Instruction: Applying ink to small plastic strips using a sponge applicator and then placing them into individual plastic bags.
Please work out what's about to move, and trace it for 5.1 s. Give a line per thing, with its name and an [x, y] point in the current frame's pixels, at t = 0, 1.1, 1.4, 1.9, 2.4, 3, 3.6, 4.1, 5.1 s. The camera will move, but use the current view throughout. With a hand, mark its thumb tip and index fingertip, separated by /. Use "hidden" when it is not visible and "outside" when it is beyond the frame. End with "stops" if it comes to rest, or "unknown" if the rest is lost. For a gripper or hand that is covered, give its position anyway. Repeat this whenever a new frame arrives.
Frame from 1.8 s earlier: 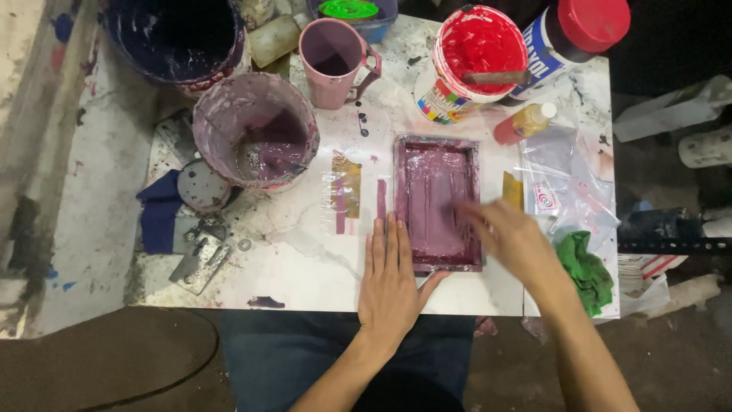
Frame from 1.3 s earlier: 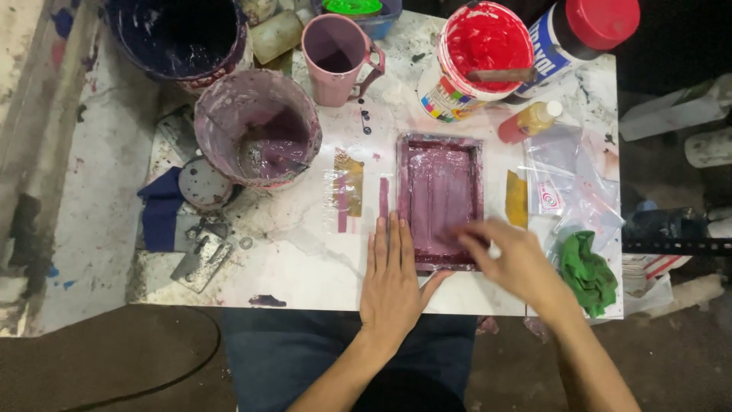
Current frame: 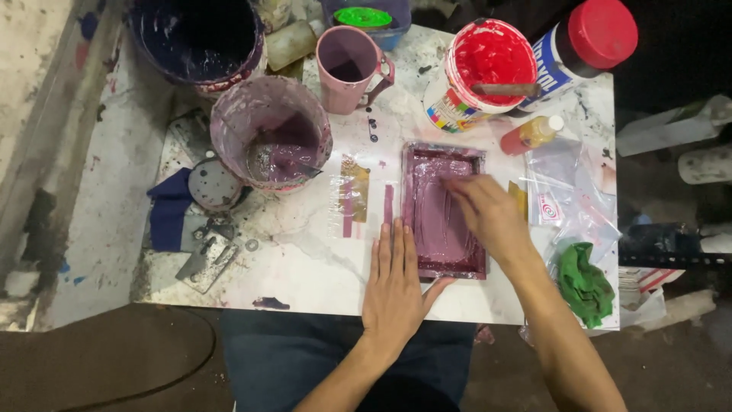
small orange squeegee applicator: [447, 184] [448, 254] [451, 184] [449, 227] [460, 221] [445, 197] [433, 214] [458, 184] [452, 263]
right hand: [454, 195]/[448, 183] [459, 258]/[448, 255] [458, 189]/[457, 194] [455, 234]/[447, 228] [466, 227]/[465, 230] [453, 204]/[450, 206] [439, 219]/[436, 224] [462, 193]/[459, 187] [457, 271]/[451, 276]

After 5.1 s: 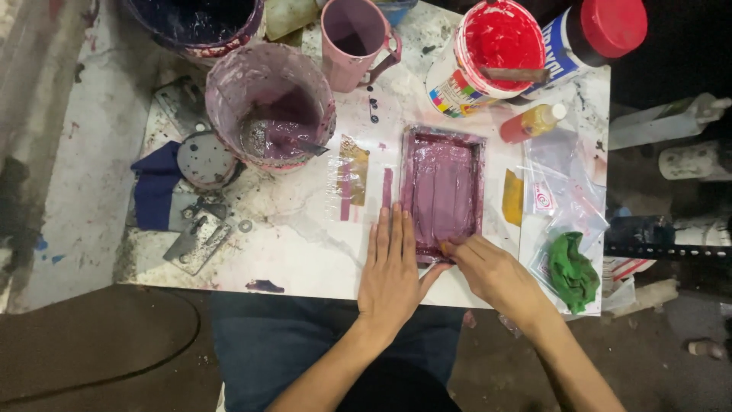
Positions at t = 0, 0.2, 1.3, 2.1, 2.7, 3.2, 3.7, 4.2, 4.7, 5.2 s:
purple-inked screen printing frame: [443, 196] [443, 196] [443, 196] [443, 196] [443, 196] [439, 200] [444, 201] [495, 207] [525, 219] [477, 209]
small orange squeegee applicator: [447, 248] [453, 206] [451, 242] [458, 177] [455, 148] stops
left hand: [451, 265]/[409, 213] [451, 266]/[409, 214] [451, 266]/[410, 213] [451, 268]/[408, 214] [451, 271]/[406, 210] [314, 211]/[334, 177] [335, 207]/[339, 178] [330, 209]/[335, 177] [311, 210]/[328, 173] [317, 203]/[328, 177]
right hand: [454, 256]/[448, 261] [462, 217]/[458, 208] [457, 248]/[457, 244] [465, 180]/[464, 169] [489, 224]/[495, 210] [472, 251]/[477, 244] [478, 250]/[481, 243] [504, 260]/[502, 250] [532, 271]/[531, 267] [506, 258]/[512, 251]

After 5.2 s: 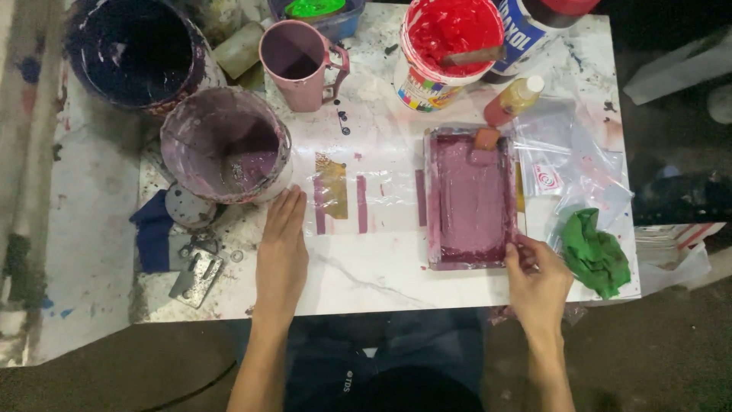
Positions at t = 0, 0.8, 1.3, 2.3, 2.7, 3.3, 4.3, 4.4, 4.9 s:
small orange squeegee applicator: [485, 144] [485, 144] [485, 144] [479, 139] [476, 159] [473, 223] [484, 203] [483, 221] [460, 195]
left hand: [299, 220]/[305, 194] [302, 218]/[305, 193] [304, 217]/[306, 193] [469, 273]/[447, 244] [456, 266]/[441, 245] stops
right hand: [510, 245]/[517, 237] [505, 241]/[513, 234] [503, 241]/[511, 234] [483, 145]/[480, 130] [484, 165]/[479, 154] [488, 231]/[476, 219] [495, 212]/[485, 197] [494, 233]/[486, 217] [480, 205]/[462, 194]

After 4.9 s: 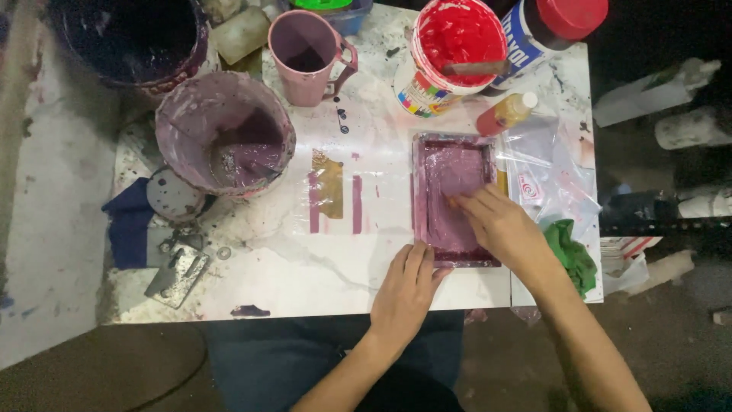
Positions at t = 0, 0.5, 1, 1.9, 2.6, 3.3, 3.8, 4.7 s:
small orange squeegee applicator: [454, 203] [463, 221] [458, 201] [471, 229] [467, 179] [475, 188] [447, 183] [471, 211]
right hand: [470, 213]/[454, 201] [471, 232]/[462, 216] [464, 210]/[457, 196] [483, 235]/[479, 225] [478, 191]/[473, 178] [478, 196]/[476, 183] [451, 192]/[444, 177] [484, 216]/[476, 208]

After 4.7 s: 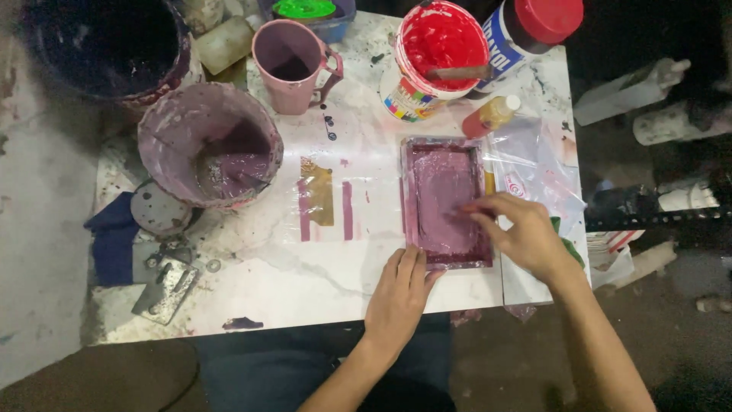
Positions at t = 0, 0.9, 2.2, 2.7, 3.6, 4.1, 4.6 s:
purple-inked screen printing frame: [446, 204] [446, 204] [446, 204] [443, 207] [486, 213] [518, 236] [517, 230]
small orange squeegee applicator: [461, 213] [454, 242] [484, 182] stops
left hand: [442, 274]/[424, 254] [442, 275]/[425, 256] [439, 277]/[425, 256] [282, 238]/[297, 205] [284, 228]/[287, 198] [283, 214]/[280, 204] [283, 209]/[280, 197]
right hand: [473, 218]/[465, 210] [464, 252]/[453, 239] [503, 190]/[509, 167] [485, 248]/[488, 237] [513, 252]/[513, 244] [533, 280]/[531, 271] [530, 275]/[528, 268]

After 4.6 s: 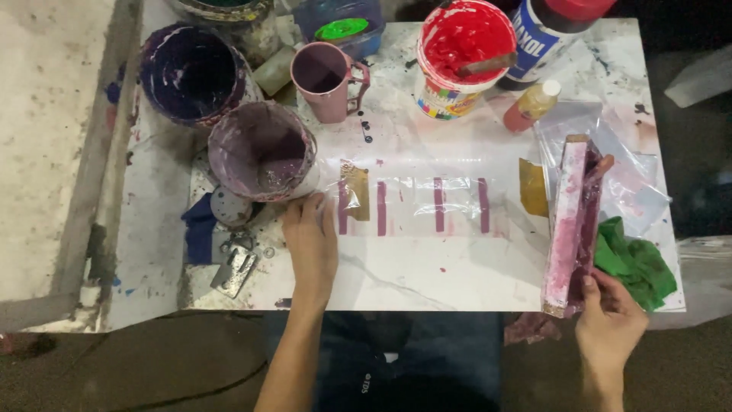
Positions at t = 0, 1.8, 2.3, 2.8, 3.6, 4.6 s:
purple-inked screen printing frame: [574, 227] [500, 226] [503, 243] [499, 226] stops
green rag: [633, 264] [633, 264] [633, 264] [633, 264] [385, 321] [641, 288]
right hand: [590, 277]/[589, 270] [519, 247]/[522, 240] [548, 286]/[551, 277] [575, 270]/[608, 254] [401, 347]/[395, 354] [640, 302]/[653, 300]

